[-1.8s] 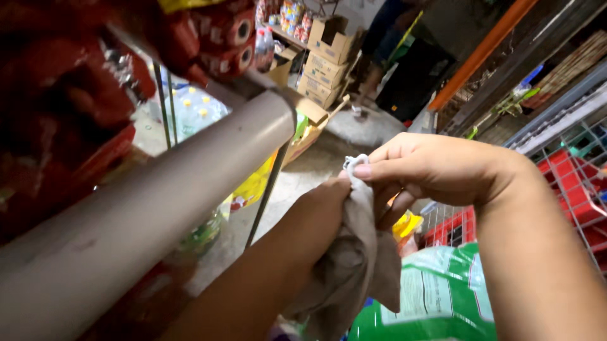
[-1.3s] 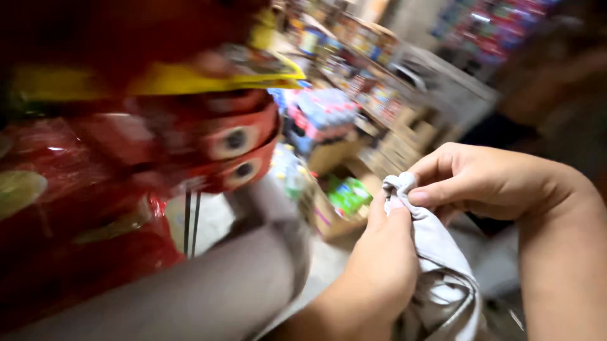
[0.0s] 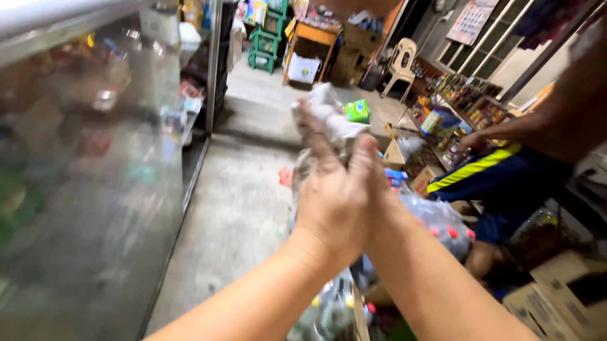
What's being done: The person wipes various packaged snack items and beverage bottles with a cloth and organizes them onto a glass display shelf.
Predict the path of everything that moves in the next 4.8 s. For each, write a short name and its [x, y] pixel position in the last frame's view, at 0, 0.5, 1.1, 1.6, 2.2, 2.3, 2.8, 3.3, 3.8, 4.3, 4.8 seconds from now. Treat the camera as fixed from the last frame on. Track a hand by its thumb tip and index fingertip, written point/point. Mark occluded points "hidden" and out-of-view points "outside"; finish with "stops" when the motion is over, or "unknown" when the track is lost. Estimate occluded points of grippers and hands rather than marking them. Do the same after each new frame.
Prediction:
off-white wiping cloth: [327, 123] [265, 59] [220, 16] [251, 13] outside outside outside outside outside outside outside
left hand: [369, 137]/[293, 98] [303, 82]/[281, 23] [261, 14]/outside outside outside outside outside outside outside outside outside
right hand: [330, 117]/[311, 110] [272, 74]/[263, 68] [253, 12]/outside outside/[238, 9] outside outside outside outside outside outside outside

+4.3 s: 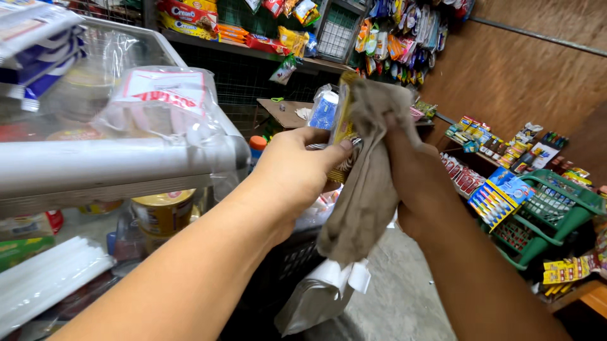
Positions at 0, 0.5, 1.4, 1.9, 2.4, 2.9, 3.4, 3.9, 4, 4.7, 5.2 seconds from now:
off-white wiping cloth: [368, 170] [376, 190] [373, 162] [288, 167] [77, 297] [152, 325] outside outside outside [100, 274] [37, 339]
yellow snack pack: [340, 137] [361, 146] [351, 178] stops
clear plastic bag of white sticks with red print: [161, 104] [161, 104] [184, 109] [157, 112] outside [40, 338] outside outside outside [7, 289] outside
left hand: [349, 142]/[349, 145] [325, 115]/[315, 98] [206, 154]/[176, 120] outside/[1, 36] outside outside outside outside outside outside outside
right hand: [384, 118]/[360, 138] [367, 159]/[366, 169] [371, 143]/[387, 139] [289, 113]/[276, 107] [118, 230]/[122, 233] [112, 284]/[97, 306] outside outside outside [83, 231]/[95, 221] outside/[16, 294]

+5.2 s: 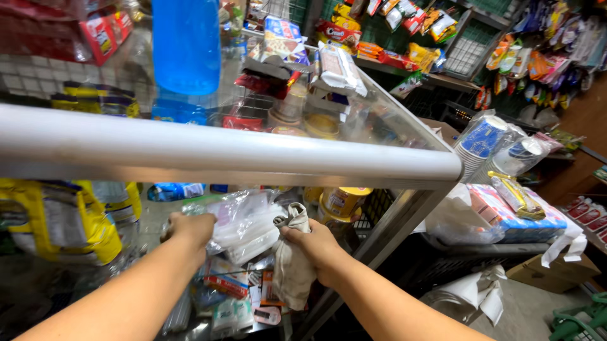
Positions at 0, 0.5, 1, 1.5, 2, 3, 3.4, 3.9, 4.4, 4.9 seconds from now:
off-white wiping cloth: [294, 260] [313, 259] [499, 163] [427, 126] [411, 63] [398, 113] [395, 121] stops
clear plastic bag of white sticks with red print: [237, 220] [249, 216] stops
blue wafer pack bunched with other snack packs: [283, 43] [283, 43] [283, 43] hidden hidden [303, 45] [295, 46] [288, 42] [288, 52] [323, 45]
white Presto cookie pack: [340, 68] [340, 68] [340, 68] [354, 76] [374, 59] [350, 65] [342, 70] [354, 65] [345, 64] [374, 63]
left hand: [215, 218]/[185, 213] [340, 253]/[310, 246] [484, 110]/[459, 103] [372, 47]/[341, 27] [353, 40]/[335, 53] [316, 46]/[287, 43] [284, 62]/[277, 48] [293, 13]/outside [312, 42]/[293, 55] [343, 41]/[340, 46]
right hand: [283, 230]/[283, 228] [300, 256]/[282, 264] [501, 131]/[481, 129] [407, 85]/[401, 70] [434, 23]/[411, 41] [397, 82]/[391, 69] [348, 105]/[330, 59] [357, 82]/[358, 64] [344, 50]/[334, 69] [359, 65]/[350, 72]

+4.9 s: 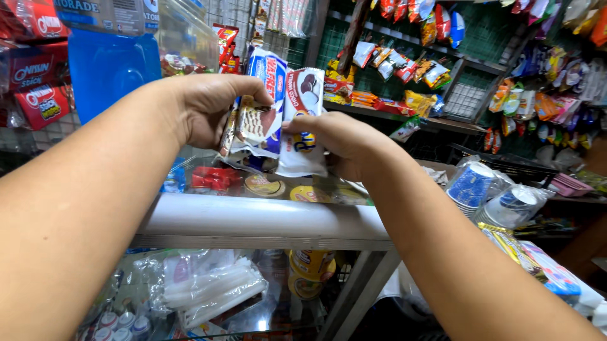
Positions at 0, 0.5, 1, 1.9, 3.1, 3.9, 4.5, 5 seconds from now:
blue wafer pack bunched with other snack packs: [258, 106] [272, 88] [274, 93] [293, 187] [520, 237] [534, 227] [576, 256] hidden
white Presto cookie pack: [303, 123] [319, 130] [336, 107] [422, 167] outside [565, 239] [567, 243] hidden
left hand: [269, 102]/[268, 107] [278, 102]/[286, 96] [282, 133]/[291, 85] [359, 161]/[379, 112] [519, 224]/[521, 236] [529, 227]/[485, 206] [561, 218]/[515, 191] [364, 139]/[366, 115]
right hand: [287, 126]/[284, 132] [301, 126]/[318, 88] [296, 147]/[304, 93] [409, 147]/[392, 111] [606, 235]/[587, 244] [568, 241]/[551, 224] [571, 216]/[582, 208] [403, 156]/[392, 139]

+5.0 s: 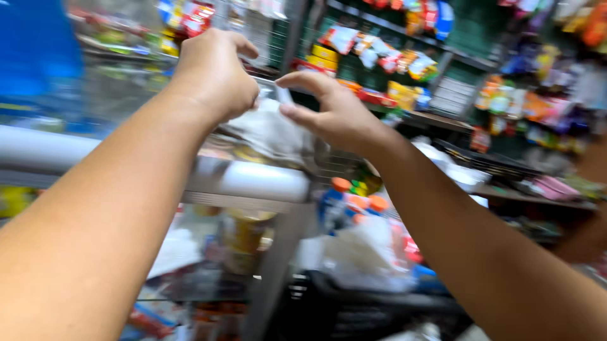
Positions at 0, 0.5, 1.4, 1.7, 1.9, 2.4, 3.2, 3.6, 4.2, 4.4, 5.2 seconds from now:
off-white wiping cloth: [270, 133] [251, 96] [260, 91] [273, 115] [157, 172] [134, 134] [197, 82] [81, 134] [105, 132] [175, 151] [259, 150]
left hand: [256, 79]/[261, 54] outside/[226, 22] outside/[149, 13] outside/[138, 5] outside outside outside outside outside outside [125, 59]/[124, 46]
right hand: [289, 98]/[284, 80] [214, 29]/[213, 21] [242, 81]/[244, 74] [237, 108]/[233, 93] [120, 144]/[90, 116] [146, 124]/[152, 125] [174, 84]/[177, 74] [28, 118]/outside [78, 128]/[78, 113] [174, 173]/[143, 135] [209, 118]/[213, 98]

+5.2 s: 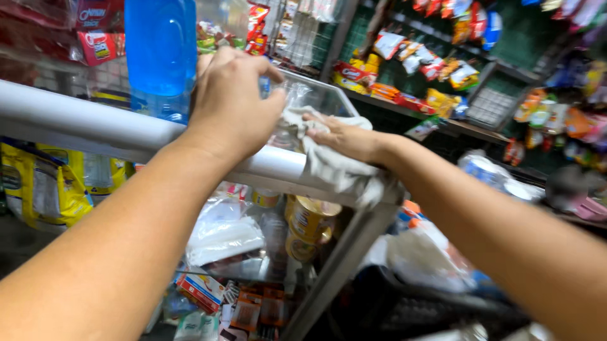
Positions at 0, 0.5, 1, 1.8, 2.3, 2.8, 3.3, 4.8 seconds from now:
off-white wiping cloth: [337, 161] [319, 94] [287, 112] [237, 165] [336, 72] outside [362, 83] [244, 90]
blue Gatorade bottle: [161, 38] [161, 38] [161, 38] [161, 38] outside [235, 24] [340, 53] [390, 72]
left hand: [279, 94]/[276, 83] [280, 62]/[278, 58] [285, 85]/[259, 53] [183, 16]/[182, 55] [183, 49]/[115, 2] [258, 53]/[220, 16] [359, 89]/[347, 56] [185, 25]/outside
right hand: [310, 135]/[304, 116] [305, 80]/[308, 78] [255, 90]/[253, 87] [220, 158]/[195, 122] [344, 9]/[334, 5] outside [386, 21]/[377, 22] [250, 98]/[247, 90]

